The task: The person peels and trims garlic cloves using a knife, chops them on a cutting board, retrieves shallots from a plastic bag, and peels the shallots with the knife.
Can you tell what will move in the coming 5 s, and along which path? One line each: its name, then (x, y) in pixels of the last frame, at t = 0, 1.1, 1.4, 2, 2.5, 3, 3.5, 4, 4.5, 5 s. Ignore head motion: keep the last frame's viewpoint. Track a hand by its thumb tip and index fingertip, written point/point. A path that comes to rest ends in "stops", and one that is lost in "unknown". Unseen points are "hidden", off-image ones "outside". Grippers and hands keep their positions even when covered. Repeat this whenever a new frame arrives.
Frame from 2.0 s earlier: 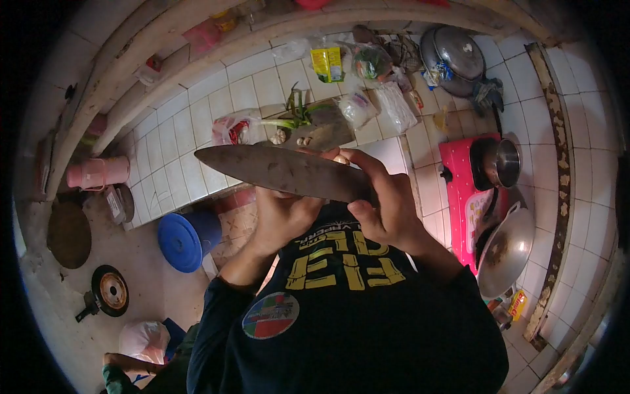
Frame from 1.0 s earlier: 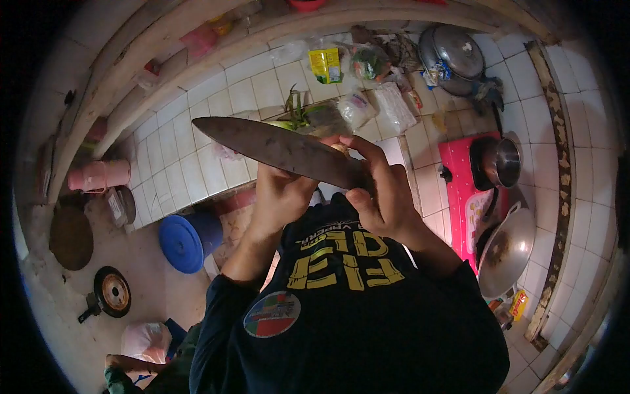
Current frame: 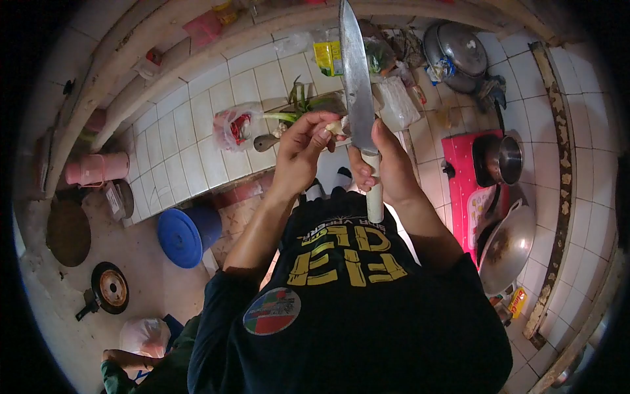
large kitchen knife with white handle: (360, 103) (373, 98) (321, 130) (337, 110) (334, 110) (344, 108) (355, 110) (363, 105) (325, 113) (332, 108)
garlic clove: (334, 128) (331, 134) (334, 139) (341, 151) (344, 149) (345, 150) (346, 141) stops
left hand: (329, 131)/(336, 120) (341, 141)/(327, 127) (341, 137)/(324, 125) (348, 155)/(330, 148) (346, 158)/(335, 145) (343, 156)/(338, 143) (348, 152)/(340, 132) (346, 149)/(337, 130) (347, 153)/(336, 137) (345, 152)/(335, 137)
right hand: (384, 117)/(346, 135) (396, 127)/(362, 114) (371, 179)/(369, 128) (382, 172)/(359, 142) (383, 181)/(365, 139) (376, 172)/(363, 140) (384, 161)/(363, 138) (385, 150)/(360, 134) (374, 170)/(362, 136) (381, 163)/(359, 134)

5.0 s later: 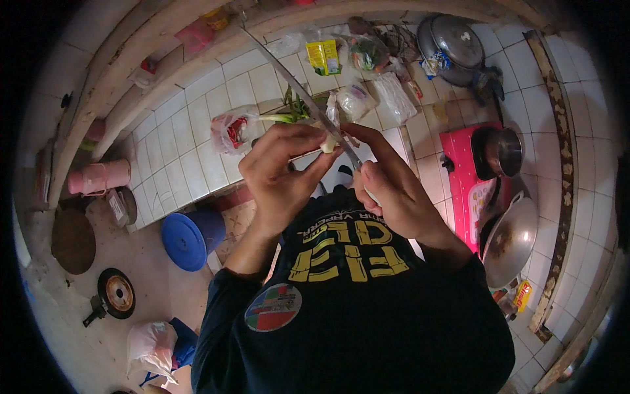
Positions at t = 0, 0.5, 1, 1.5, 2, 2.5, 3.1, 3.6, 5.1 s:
large kitchen knife with white handle: (315, 110) (320, 111) (321, 107) (347, 109) (323, 103) (315, 126) (326, 114) (348, 116) (364, 114)
garlic clove: (329, 144) (333, 145) (340, 145) (340, 144) (344, 144) (340, 146) (336, 147) (338, 152) (339, 151)
left hand: (331, 152)/(320, 138) (336, 156)/(325, 139) (339, 156)/(333, 136) (342, 157)/(336, 135) (340, 160)/(335, 141) (337, 165)/(329, 148) (338, 159)/(323, 143) (343, 164)/(327, 149) (344, 162)/(328, 153)
right hand: (365, 162)/(345, 134) (368, 161)/(347, 140) (370, 166)/(353, 141) (382, 158)/(359, 139) (373, 169)/(360, 140) (367, 180)/(362, 140) (375, 176)/(362, 139) (378, 173)/(356, 147) (401, 150)/(355, 148)

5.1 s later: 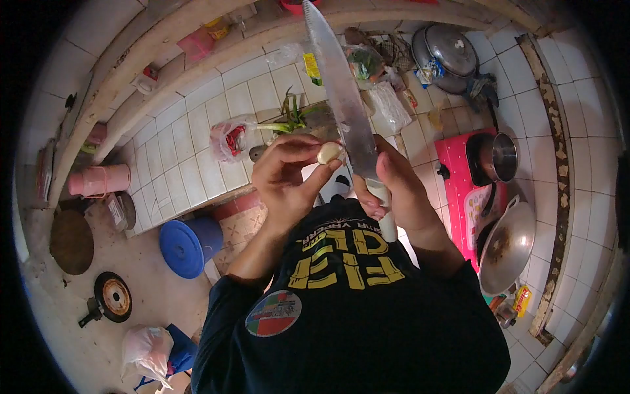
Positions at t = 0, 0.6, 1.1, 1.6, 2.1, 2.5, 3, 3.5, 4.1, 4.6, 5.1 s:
large kitchen knife with white handle: (352, 116) (308, 113) (297, 131) (325, 130) (302, 134) (305, 130) (326, 121) (313, 123) (337, 123) (355, 125) (357, 123)
garlic clove: (330, 153) (322, 139) (324, 136) (325, 140) (330, 131) (332, 129) (333, 137) (334, 131) (337, 142) (336, 150) (330, 156)
left hand: (334, 163)/(318, 155) (316, 149)/(308, 130) (315, 154)/(311, 123) (315, 150)/(310, 125) (319, 152)/(315, 127) (319, 150)/(317, 127) (319, 143)/(319, 126) (325, 143)/(325, 127) (325, 147)/(325, 134) (323, 153)/(325, 139) (317, 157)/(327, 145)
right hand: (387, 149)/(345, 150) (355, 176)/(350, 144) (346, 180)/(342, 139) (364, 173)/(349, 139) (348, 179)/(347, 135) (349, 178)/(351, 135) (359, 169)/(350, 140) (359, 173)/(352, 137) (363, 169)/(352, 143) (386, 152)/(352, 149) (386, 152)/(353, 148)

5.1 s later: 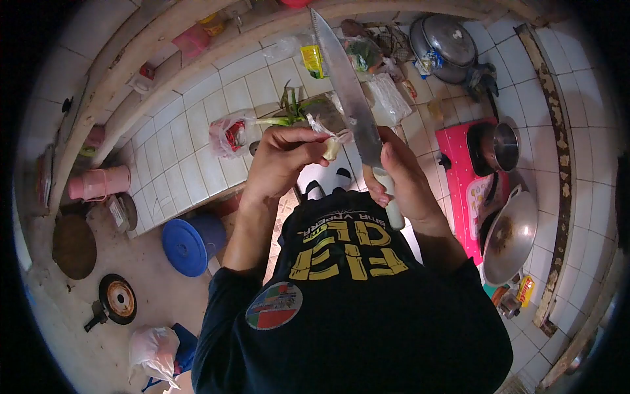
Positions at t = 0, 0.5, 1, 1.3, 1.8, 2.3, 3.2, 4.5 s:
large kitchen knife with white handle: (358, 113) (319, 115) (344, 113) (333, 107) (341, 112) (351, 110) (301, 111) (307, 111)
garlic clove: (332, 148) (327, 143) (324, 138) (327, 132) (323, 137) (330, 131) (311, 132) (312, 131)
left hand: (319, 148)/(328, 137) (318, 144)/(322, 131) (315, 137)/(321, 127) (316, 131)/(322, 121) (309, 133)/(318, 121) (336, 140)/(329, 121) (320, 140)/(305, 126) (320, 144)/(304, 125)
right hand: (389, 142)/(355, 138) (363, 160)/(344, 136) (375, 137)/(342, 134) (368, 140)/(340, 130) (372, 139)/(339, 135) (380, 133)/(346, 145) (350, 149)/(330, 128) (354, 145)/(329, 132)

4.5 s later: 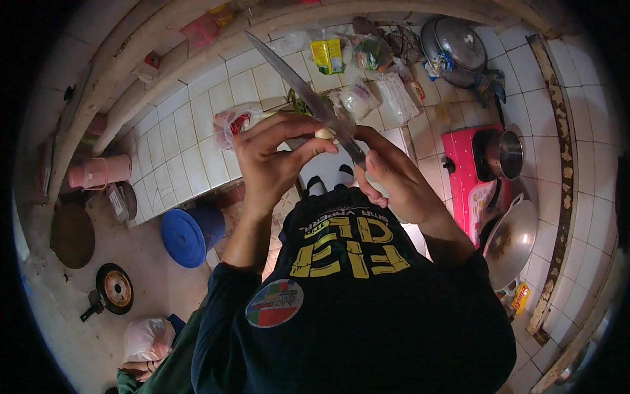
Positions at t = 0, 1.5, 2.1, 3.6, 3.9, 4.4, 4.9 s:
large kitchen knife with white handle: (321, 112) (341, 108) (338, 105) (348, 97) (331, 100) (334, 96) (348, 97)
garlic clove: (325, 133) (305, 152) (304, 147) (335, 129) (336, 128) (335, 120) (330, 116)
left hand: (332, 146)/(317, 126) (301, 150)/(301, 147) (301, 146)/(302, 143) (335, 146)/(335, 115) (337, 144)/(332, 115) (338, 134)/(330, 112) (330, 130)/(325, 108)
right hand: (368, 151)/(342, 134) (343, 105)/(339, 109) (341, 101)/(337, 110) (385, 159)/(357, 130) (376, 156)/(352, 130) (369, 143)/(349, 123) (378, 128)/(350, 112)

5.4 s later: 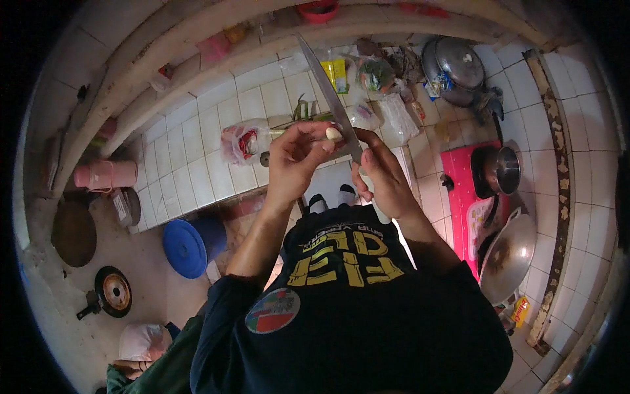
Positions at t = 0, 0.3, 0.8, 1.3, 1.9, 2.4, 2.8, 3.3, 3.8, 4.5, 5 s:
large kitchen knife with white handle: (341, 116) (345, 114) (355, 120) (347, 129) (364, 128) (363, 126) (349, 123) (334, 137) (368, 125) (388, 135) (349, 143)
garlic clove: (334, 135) (326, 133) (332, 137) (342, 143) (348, 143) (348, 143) (350, 145) (353, 144) (354, 148) (363, 169) (364, 171)
left hand: (331, 145)/(328, 128) (329, 143)/(319, 119) (340, 153)/(330, 127) (353, 159)/(342, 133) (354, 158)/(349, 132) (353, 158)/(348, 134) (353, 159)/(349, 134) (354, 160)/(353, 134) (355, 166)/(353, 134) (370, 185)/(359, 158) (369, 184)/(362, 160)
right hand: (365, 149)/(347, 133) (370, 152)/(351, 135) (382, 160)/(359, 137) (387, 167)/(358, 140) (394, 158)/(363, 142) (397, 162)/(362, 145) (390, 169)/(364, 143) (379, 177)/(368, 145) (398, 178)/(376, 150) (429, 201)/(383, 167) (396, 198)/(382, 165)

